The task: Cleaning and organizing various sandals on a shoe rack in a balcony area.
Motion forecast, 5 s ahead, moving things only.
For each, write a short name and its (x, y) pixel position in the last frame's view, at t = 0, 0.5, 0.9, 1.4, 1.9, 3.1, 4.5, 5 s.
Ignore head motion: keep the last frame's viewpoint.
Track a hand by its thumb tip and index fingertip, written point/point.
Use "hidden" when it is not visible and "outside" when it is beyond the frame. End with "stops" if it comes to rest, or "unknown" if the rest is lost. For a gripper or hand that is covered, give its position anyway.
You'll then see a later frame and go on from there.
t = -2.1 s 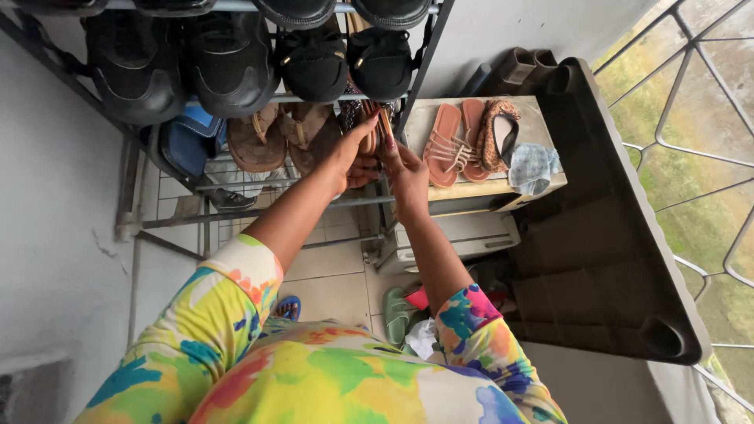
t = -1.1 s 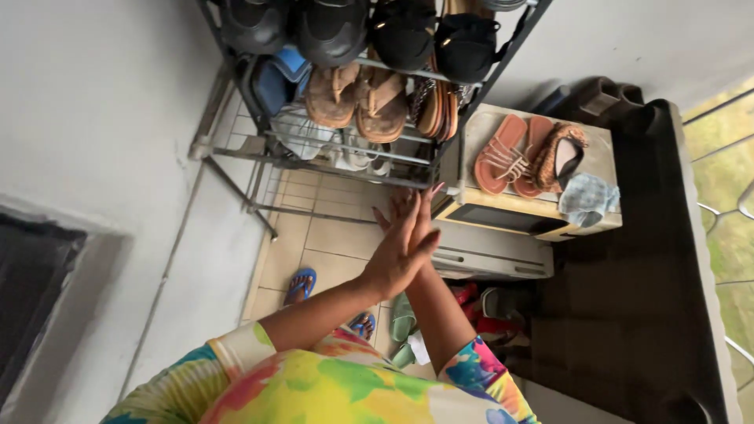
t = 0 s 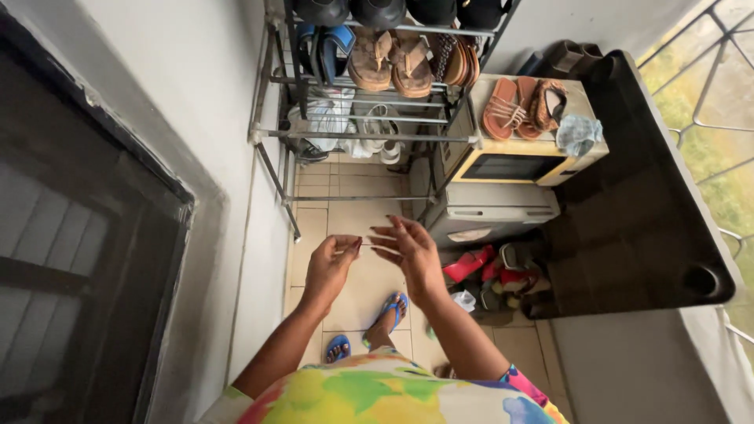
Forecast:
left hand: (357, 245)/(358, 243) (346, 204)/(349, 197) (347, 122)/(345, 122) (363, 76)/(365, 87) (373, 67)/(374, 82) (369, 83)/(372, 93) (386, 159)/(377, 147) (389, 181)/(410, 196)
right hand: (400, 224)/(391, 219) (461, 197)/(455, 193) (455, 129)/(449, 129) (435, 85)/(425, 91) (429, 78)/(421, 76) (434, 84)/(420, 86) (468, 129)/(431, 123) (374, 226)/(396, 191)

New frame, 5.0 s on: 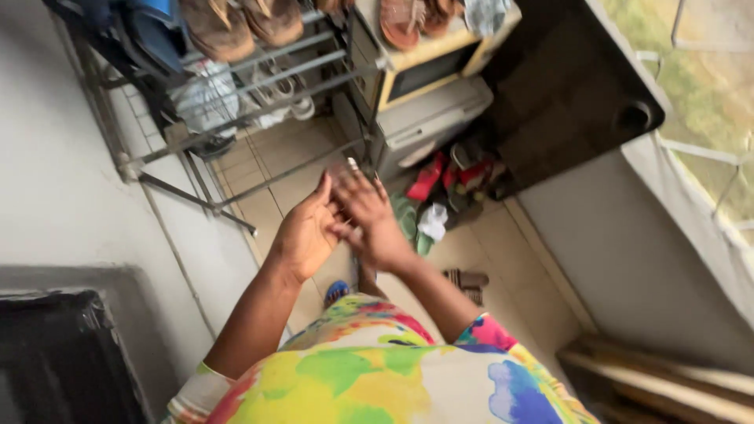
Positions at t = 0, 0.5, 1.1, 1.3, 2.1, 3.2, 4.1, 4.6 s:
brown slide sandal with patterned fringed strap: (468, 279) (468, 279) (468, 279) (468, 279) (468, 279) (459, 258) (441, 277) (459, 271)
brown slide sandal with patterned fringed strap: (472, 296) (472, 296) (472, 296) (472, 296) (472, 296) (473, 281) (487, 282) (500, 300)
left hand: (321, 178)/(352, 178) (412, 254)/(415, 254) (543, 342)/(537, 337) (518, 355)/(510, 347) (478, 277)/(473, 275) (460, 260)/(461, 259) (442, 266)/(442, 268) (478, 260)/(477, 255)
right hand: (332, 229)/(335, 182) (584, 321)/(572, 318) (587, 383)/(574, 380) (569, 365)/(557, 362) (484, 289)/(479, 288) (487, 278)/(488, 280) (488, 278)/(490, 279) (516, 296)/(517, 297)

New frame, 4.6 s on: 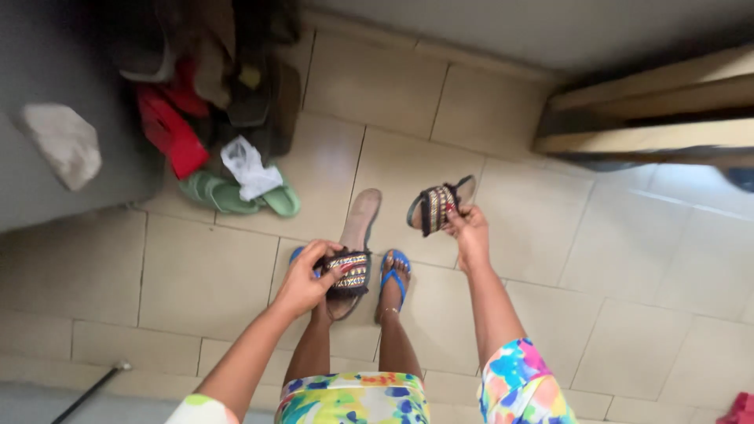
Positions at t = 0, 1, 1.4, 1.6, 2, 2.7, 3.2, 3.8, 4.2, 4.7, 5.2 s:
brown slide sandal with patterned fringed strap: (352, 252) outside outside hidden outside outside outside (462, 411) hidden outside outside
brown slide sandal with patterned fringed strap: (442, 204) outside hidden hidden hidden hidden outside hidden outside outside outside

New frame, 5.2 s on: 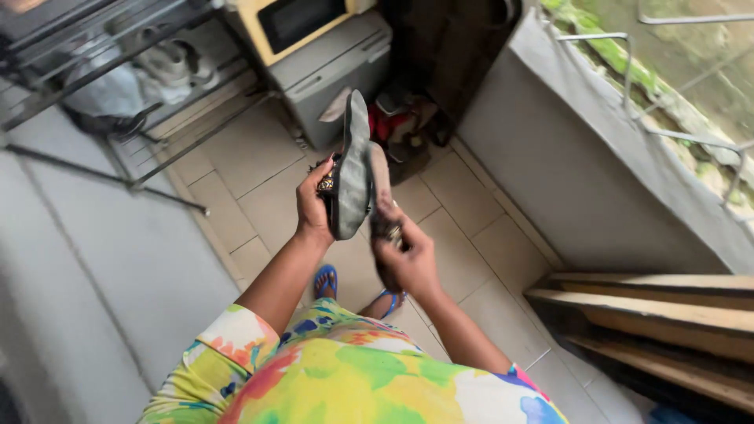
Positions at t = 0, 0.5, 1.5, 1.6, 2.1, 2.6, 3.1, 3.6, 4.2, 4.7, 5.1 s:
brown slide sandal with patterned fringed strap: (351, 166) (284, 222) (248, 248) (239, 241) (222, 225) (215, 213) (208, 239) (213, 271) (172, 246) (200, 250) (207, 271)
brown slide sandal with patterned fringed strap: (385, 216) (298, 241) (258, 263) (253, 247) (238, 238) (268, 212) (209, 222) (233, 267) (209, 227) (252, 181) (202, 208)
left hand: (328, 159)/(344, 157) (261, 201)/(280, 187) (220, 227)/(243, 215) (212, 228)/(229, 208) (198, 211)/(217, 198) (216, 212)/(210, 202) (179, 229)/(198, 211) (177, 241)/(197, 249) (82, 268)/(189, 232) (160, 250)/(220, 222) (146, 252)/(216, 228)
right hand: (379, 240)/(383, 208) (300, 274)/(301, 238) (258, 283)/(258, 259) (257, 263)/(256, 248) (236, 250)/(231, 231) (273, 191)/(265, 195) (213, 278)/(196, 225) (273, 242)/(171, 219) (242, 269)/(240, 257) (266, 227)/(266, 178) (255, 261)/(235, 227)

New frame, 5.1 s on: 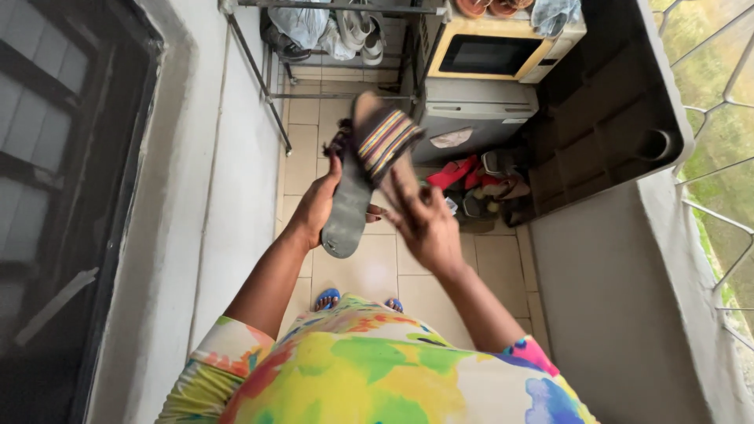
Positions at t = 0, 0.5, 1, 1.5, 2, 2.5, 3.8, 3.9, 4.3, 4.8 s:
brown slide sandal with patterned fringed strap: (345, 198) (337, 195) (302, 126) (317, 125) (327, 135) (351, 158) (354, 141) (364, 150) (328, 155) (326, 157)
brown slide sandal with patterned fringed strap: (388, 153) (371, 161) (363, 183) (363, 174) (374, 158) (389, 123) (379, 146) (391, 142) (487, 128) (439, 119)
left hand: (328, 156)/(369, 173) (320, 155)/(356, 168) (301, 152)/(311, 136) (324, 157)/(327, 146) (322, 158)/(328, 149) (333, 147)/(355, 143) (362, 160)/(375, 152) (367, 159)/(380, 154) (312, 146)/(324, 134) (311, 146)/(326, 138)
right hand: (389, 215)/(399, 181) (378, 220)/(384, 185) (372, 238)/(375, 202) (367, 217)/(371, 186) (386, 185)/(389, 170) (383, 177)/(398, 140) (370, 189)/(380, 160) (380, 172)/(394, 141) (465, 150)/(478, 129) (416, 168)/(426, 141)

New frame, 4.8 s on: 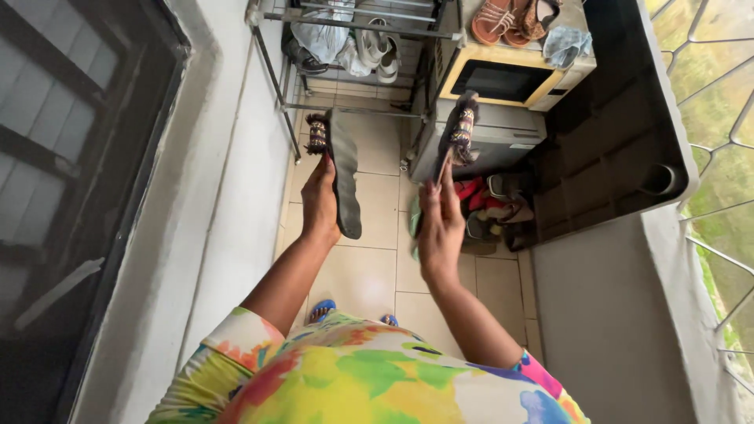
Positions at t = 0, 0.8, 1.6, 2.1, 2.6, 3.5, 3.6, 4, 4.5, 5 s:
brown slide sandal with patterned fringed strap: (342, 171) (353, 190) (347, 206) (364, 244) (355, 249) (388, 219) (386, 218) (380, 220) (348, 196) (298, 153)
brown slide sandal with patterned fringed strap: (456, 144) (382, 176) (371, 188) (377, 222) (353, 232) (409, 211) (409, 209) (405, 213) (376, 188) (328, 140)
left hand: (329, 159)/(343, 153) (358, 178)/(373, 162) (349, 189)/(367, 176) (362, 203)/(387, 207) (338, 190)/(376, 226) (390, 236)/(385, 224) (386, 235)/(386, 227) (379, 232)/(384, 232) (344, 222)/(348, 205) (289, 172)/(291, 161)
right hand: (431, 188)/(441, 163) (389, 243)/(379, 210) (357, 269)/(356, 227) (419, 219)/(412, 169) (406, 255)/(394, 206) (419, 243)/(411, 228) (420, 242)/(413, 223) (421, 241)/(414, 215) (389, 212)/(388, 184) (345, 160)/(345, 142)

